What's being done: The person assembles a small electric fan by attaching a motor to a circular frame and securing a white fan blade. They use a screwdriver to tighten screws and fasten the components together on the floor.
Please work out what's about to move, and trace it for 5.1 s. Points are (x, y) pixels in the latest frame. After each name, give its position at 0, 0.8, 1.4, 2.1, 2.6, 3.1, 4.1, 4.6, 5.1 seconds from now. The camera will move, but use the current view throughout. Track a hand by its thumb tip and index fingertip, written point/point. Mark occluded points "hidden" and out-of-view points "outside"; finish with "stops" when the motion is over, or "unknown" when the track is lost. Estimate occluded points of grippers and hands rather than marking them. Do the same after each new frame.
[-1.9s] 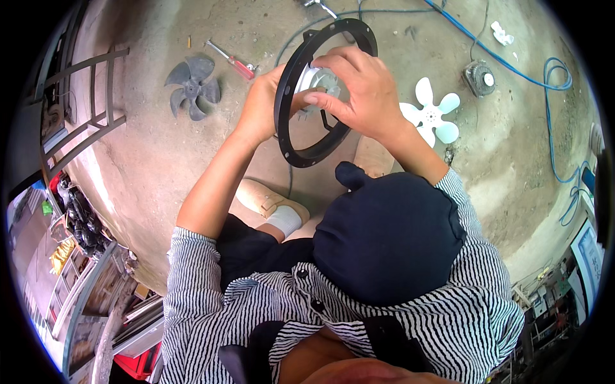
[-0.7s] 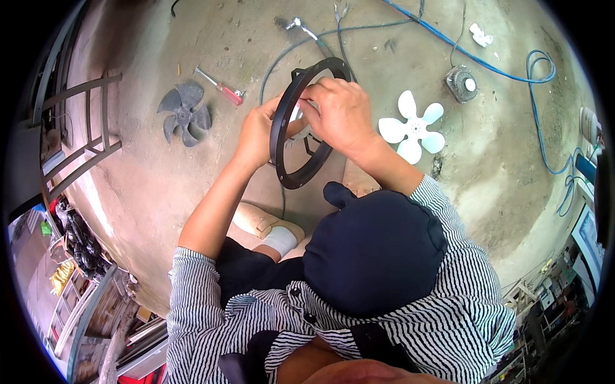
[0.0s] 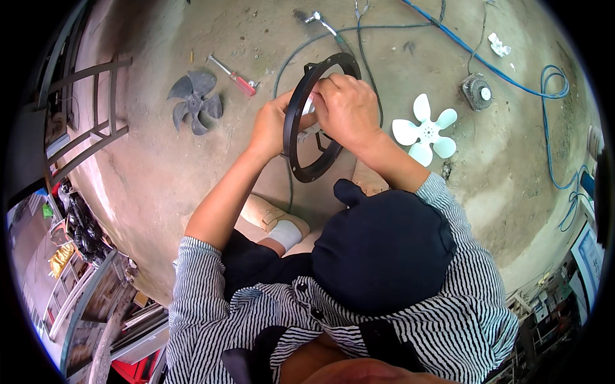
black circular fan frame with silver motor: (313, 113) (296, 108) (307, 115) (310, 109) (319, 108) (313, 109) (309, 105) (307, 106) (301, 105)
red-handled socket screwdriver: (234, 76) (234, 76) (226, 72) (394, 28) (427, 91) (386, 95) (367, 101) stops
left hand: (316, 117)/(310, 91) (295, 107)/(287, 103) (301, 119)/(287, 106) (303, 114)/(286, 91) (319, 108)/(298, 83) (312, 107)/(298, 69) (311, 109)/(295, 78) (306, 106)/(294, 87) (301, 105)/(289, 76)
right hand: (318, 94)/(324, 93) (323, 25)/(332, 19) (252, 96)/(260, 92) (417, 55)/(407, 51) (440, 97)/(441, 102) (409, 102)/(402, 97) (379, 119)/(385, 104) (378, 117)/(382, 107) (381, 109)/(373, 113)

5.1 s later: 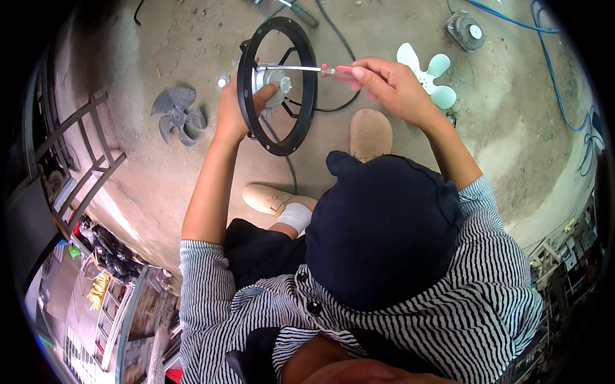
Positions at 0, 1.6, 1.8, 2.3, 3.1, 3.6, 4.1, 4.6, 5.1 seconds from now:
black circular fan frame with silver motor: (275, 86) (283, 86) (284, 87) (285, 84) (287, 88) (287, 95) (286, 95) (310, 102) (291, 102)
red-handled socket screwdriver: (321, 70) hidden (370, 15) stops
ratchet wrench with dark grip: (294, 8) outside (356, 21) (342, 58) (328, 59) (328, 56) (365, 61) (379, 20) (306, 47)
left hand: (274, 87)/(255, 60) (282, 93)/(253, 76) (283, 91)/(254, 75) (285, 91)/(257, 69) (287, 96)/(260, 74) (284, 99)/(257, 77) (290, 97)/(259, 75) (292, 100)/(286, 69) (277, 91)/(295, 66)
right hand: (355, 70)/(349, 76) (306, 9)/(317, 2) (372, 37)/(371, 31) (338, 57)/(349, 56) (318, 48)/(345, 61) (316, 33)/(339, 52) (379, 45)/(376, 52) (385, 33)/(374, 30) (297, 77)/(287, 53)

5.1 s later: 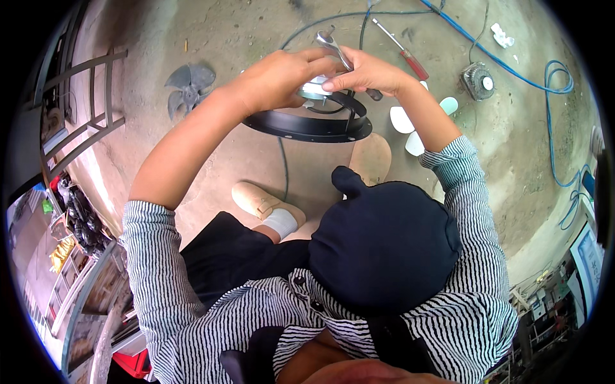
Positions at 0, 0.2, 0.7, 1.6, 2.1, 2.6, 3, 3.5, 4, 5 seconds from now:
black circular fan frame with silver motor: (310, 108) (313, 110) (322, 60) (298, 72) (295, 81) (296, 81) (291, 84) (292, 85) (294, 85) (300, 84)
red-handled socket screwdriver: (401, 49) (401, 49) (401, 49) (401, 49) (401, 49) (401, 49) (401, 47) (368, 57) (352, 47) (363, 54)
ratchet wrench with dark grip: (345, 61) (326, 55) (364, 92) (347, 72) (338, 75) (375, 74) (374, 84) stops
left hand: (301, 95)/(326, 76) (306, 96)/(334, 73) (185, 44)/(185, 45) (296, 66)/(291, 60) (329, 74)/(311, 49) (326, 73)/(310, 49) (317, 73)/(309, 52) (285, 65)/(310, 53) (290, 62)/(309, 48) (300, 61)/(317, 49)
right hand: (325, 86)/(318, 62) (318, 92)/(314, 78) (356, 46)/(338, 54) (318, 67)/(339, 59) (318, 87)/(333, 65) (375, 82)/(379, 72) (409, 62)/(419, 56) (400, 69)/(395, 56) (391, 56)/(382, 40) (404, 66)/(396, 47)

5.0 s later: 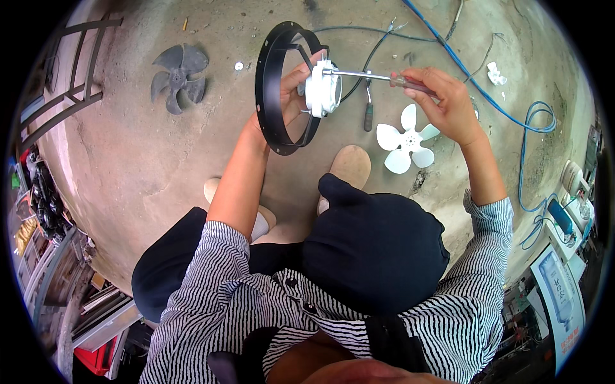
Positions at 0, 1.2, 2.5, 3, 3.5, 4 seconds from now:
black circular fan frame with silver motor: (299, 87) (305, 87) (309, 86) (296, 68) (284, 71) (291, 66)
red-handled socket screwdriver: (386, 79) (390, 87) (392, 81) (414, 66) (379, 84) (379, 77)
left hand: (307, 65)/(321, 56) (321, 63)/(333, 58) (318, 77)/(321, 57) (303, 65)/(331, 65) (290, 63)/(319, 73) (287, 57)/(320, 75)
right hand: (408, 91)/(405, 73) (407, 99)/(394, 80) (404, 93)/(396, 79) (420, 76)/(409, 59) (396, 99)/(383, 72) (396, 87)/(395, 71)

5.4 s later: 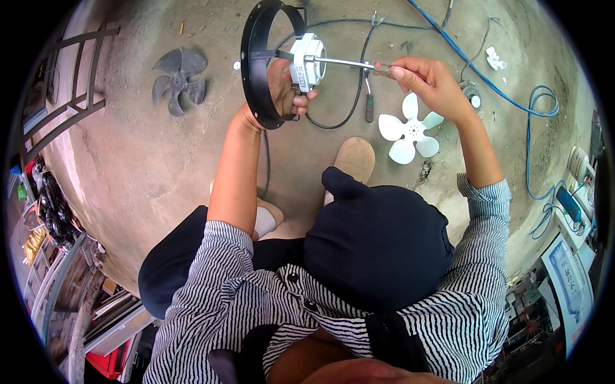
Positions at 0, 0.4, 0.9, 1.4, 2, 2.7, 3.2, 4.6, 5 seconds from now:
black circular fan frame with silver motor: (284, 63) (287, 63) (288, 63) (289, 64) (291, 65) (290, 63) (294, 64) (294, 61) (297, 60)
red-handled socket screwdriver: (367, 66) (365, 67) (368, 69) (370, 69) (373, 74) (372, 73) (398, 70) (380, 80) (381, 79)
left hand: (284, 56)/(315, 70) (290, 57)/(316, 74) (291, 58)/(316, 76) (292, 57)/(317, 75) (292, 61)/(318, 79) (291, 56)/(318, 75) (301, 54)/(323, 66) (304, 56)/(322, 69) (308, 72)/(321, 86)
right hand: (392, 74)/(389, 74) (385, 83)/(371, 61) (383, 81)/(375, 67) (379, 83)/(393, 71) (379, 85)/(398, 82) (378, 80)/(397, 86) (408, 78)/(412, 87) (399, 89)/(401, 76) (399, 89)/(401, 76)

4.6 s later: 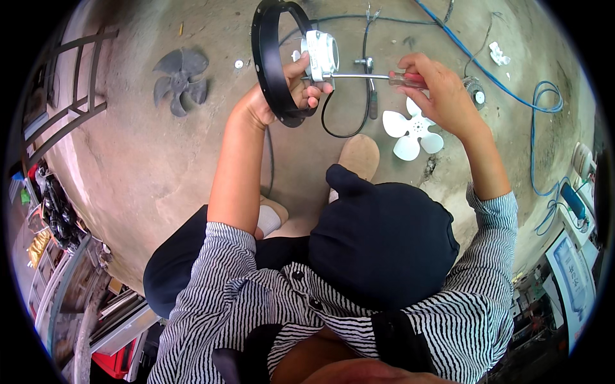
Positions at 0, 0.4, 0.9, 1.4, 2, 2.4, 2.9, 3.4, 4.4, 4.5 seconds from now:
black circular fan frame with silver motor: (295, 60) (298, 58) (306, 58) (303, 58) (306, 57) (306, 57) (303, 60) (307, 62) (279, 57) (279, 57)
red-handled socket screwdriver: (382, 77) (383, 76) (388, 81) (385, 84) (388, 85) (388, 86) (386, 86) (385, 95) (389, 77) (391, 77)
left hand: (305, 54)/(323, 67) (310, 70)/(323, 84) (314, 72)/(319, 80) (309, 71)/(316, 78) (312, 71)/(316, 75) (313, 70)/(318, 72) (311, 73)/(317, 75) (312, 77)/(318, 74) (286, 61)/(301, 68) (283, 58)/(300, 66)
right hand: (402, 86)/(404, 72) (402, 86)/(404, 73) (408, 87)/(410, 77) (401, 94)/(398, 86) (398, 95)/(401, 85) (396, 90)/(401, 97) (394, 96)/(402, 86) (390, 101)/(401, 102) (393, 80)/(403, 97) (396, 80)/(404, 95)

